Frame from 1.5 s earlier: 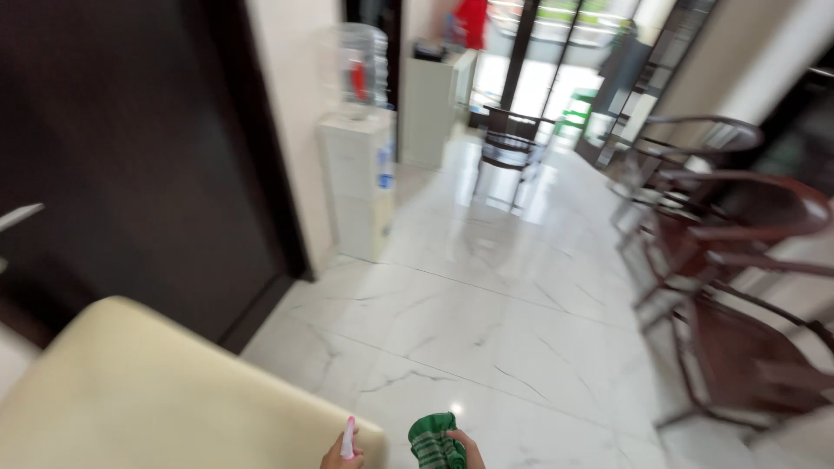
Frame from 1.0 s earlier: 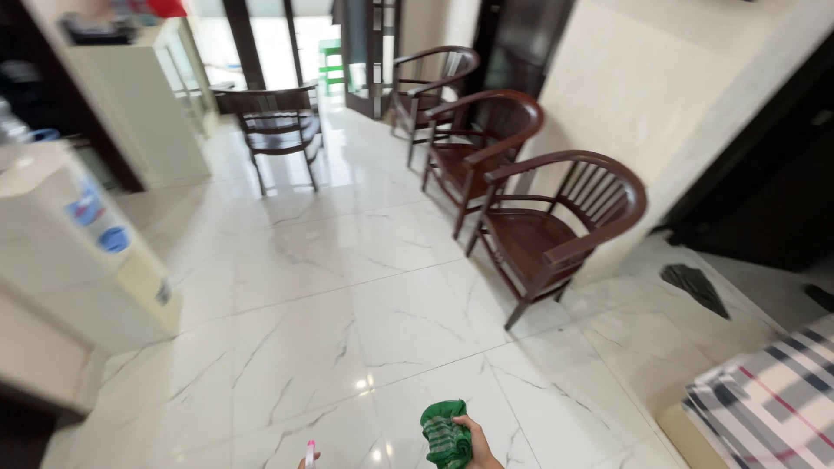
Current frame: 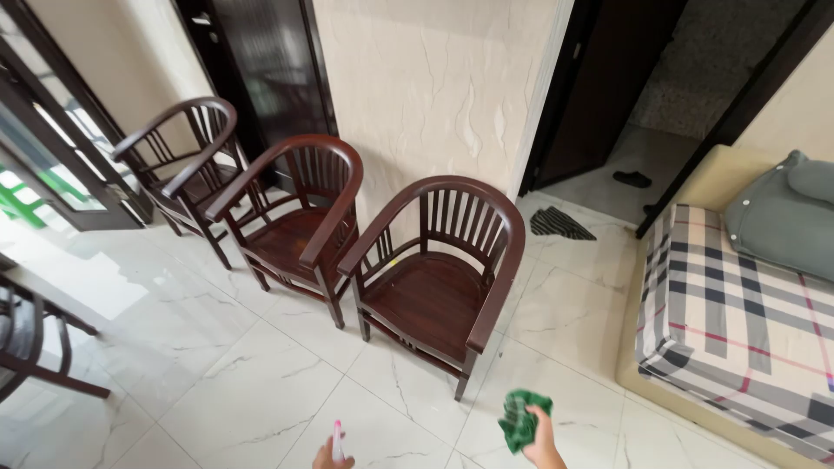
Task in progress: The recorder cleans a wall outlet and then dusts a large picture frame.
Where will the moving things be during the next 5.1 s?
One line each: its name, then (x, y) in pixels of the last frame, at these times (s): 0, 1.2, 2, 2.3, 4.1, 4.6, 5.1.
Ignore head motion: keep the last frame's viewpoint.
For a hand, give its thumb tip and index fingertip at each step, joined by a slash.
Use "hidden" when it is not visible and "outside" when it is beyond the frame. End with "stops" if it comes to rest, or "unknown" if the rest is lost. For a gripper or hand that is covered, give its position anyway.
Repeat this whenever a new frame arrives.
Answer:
pink spray bottle: (339, 449) (396, 286) (429, 263) (440, 281) hidden hidden hidden
green striped cloth: (523, 419) (487, 295) (469, 274) (461, 284) hidden hidden hidden
left hand: (362, 454)/(349, 424) (404, 286)/(401, 277) (429, 286)/(430, 281) (437, 296)/(439, 294) unknown
right hand: (528, 409)/(519, 403) (498, 333)/(493, 336) (472, 326)/(476, 334) (468, 342)/(483, 352) unknown

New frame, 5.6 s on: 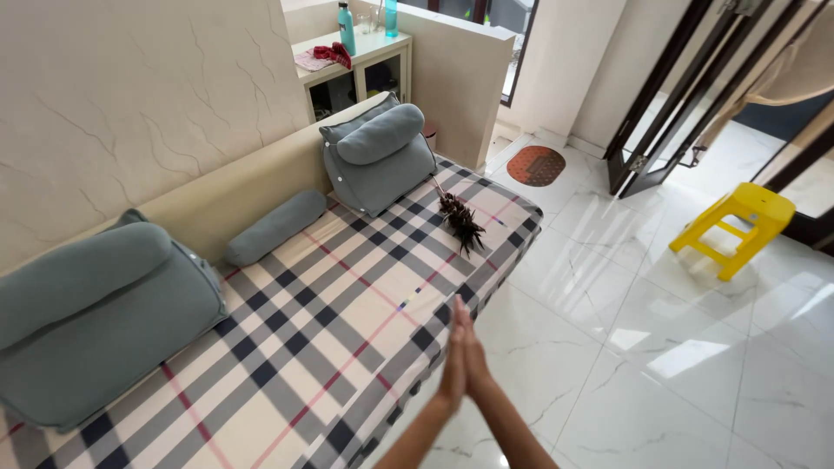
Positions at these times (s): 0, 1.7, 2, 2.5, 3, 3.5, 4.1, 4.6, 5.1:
brown feather duster: (460, 220) (390, 277) (354, 340) outside hidden hidden hidden hidden hidden
left hand: (456, 325)/(451, 303) (381, 302)/(369, 301) (381, 361)/(352, 369) outside outside unknown

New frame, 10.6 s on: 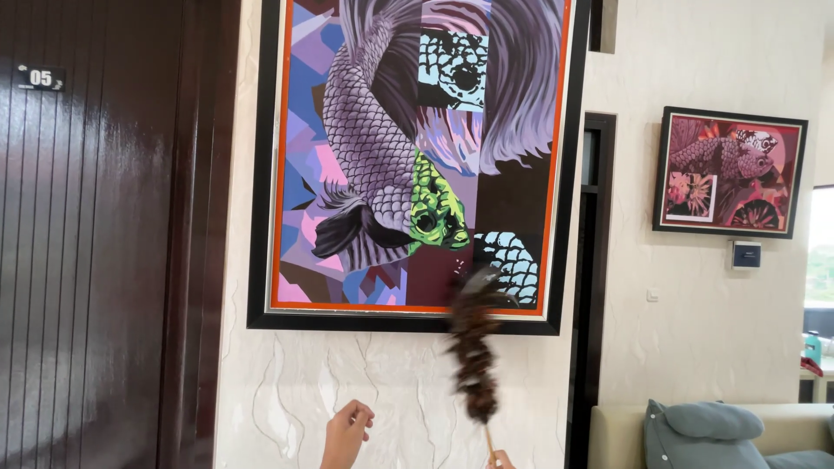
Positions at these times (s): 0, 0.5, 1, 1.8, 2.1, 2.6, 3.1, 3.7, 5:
brown feather duster: hidden (434, 348) (474, 327) (541, 318) (411, 324) (378, 319) (354, 291) (302, 307) (522, 301)
left hand: (364, 411)/(371, 419) (345, 412)/(353, 419) (337, 421)/(344, 427) (335, 428)/(342, 434) (333, 429)/(342, 434) (302, 435)/(313, 440) (253, 451)/(265, 456) (212, 465)/outside (328, 444)/(337, 450)

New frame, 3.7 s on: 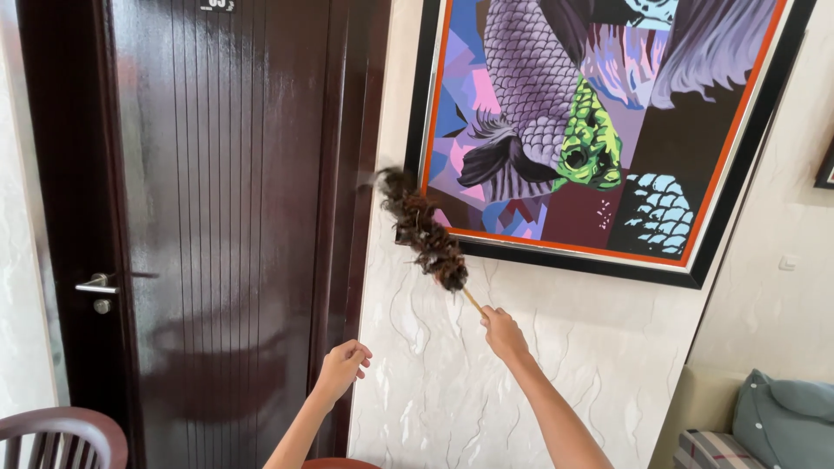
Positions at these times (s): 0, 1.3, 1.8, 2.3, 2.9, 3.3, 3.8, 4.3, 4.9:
brown feather duster: (425, 234) (644, 252) (710, 264) (722, 247) (663, 212) (717, 212) (657, 178) (483, 214) (476, 208)
left hand: (360, 353)/(369, 359) (447, 354)/(454, 360) (494, 360)/(501, 367) (512, 360)/(520, 367) (506, 366)/(513, 373) (499, 367)/(507, 373) (453, 354)/(461, 361) (423, 343)/(431, 349) (407, 337)/(417, 343)
right hand: (484, 318)/(482, 316) (585, 337)/(584, 337) (623, 337)/(621, 337) (627, 322)/(625, 321) (611, 303)/(605, 302) (624, 289)/(621, 287) (601, 277)/(597, 273) (558, 295)/(554, 283) (532, 299)/(530, 291)

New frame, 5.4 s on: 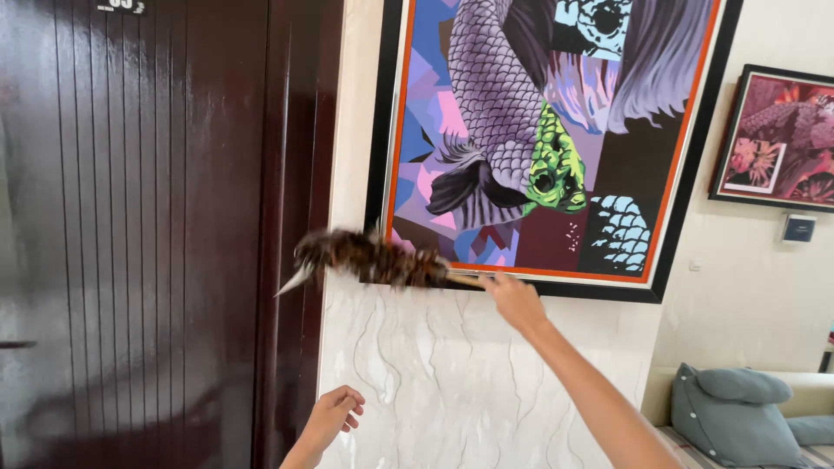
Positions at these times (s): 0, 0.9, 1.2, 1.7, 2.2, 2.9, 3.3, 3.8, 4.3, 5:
brown feather duster: (375, 261) (378, 265) (456, 139) (544, 147) (662, 194) (643, 300) (474, 420) outside outside (412, 301)
left hand: (351, 401)/(361, 406) (351, 405)/(360, 411) (372, 393)/(381, 399) (424, 389)/(431, 394) (485, 391)/(491, 397) (507, 415)/(513, 422) (417, 468)/outside outside outside (344, 212)/(343, 188)
right hand: (502, 293)/(483, 274) (499, 258)/(480, 247) (492, 251)/(490, 244) (532, 265)/(532, 250) (590, 288)/(591, 278) (560, 378)/(557, 374) outside outside outside (503, 381)/(499, 366)

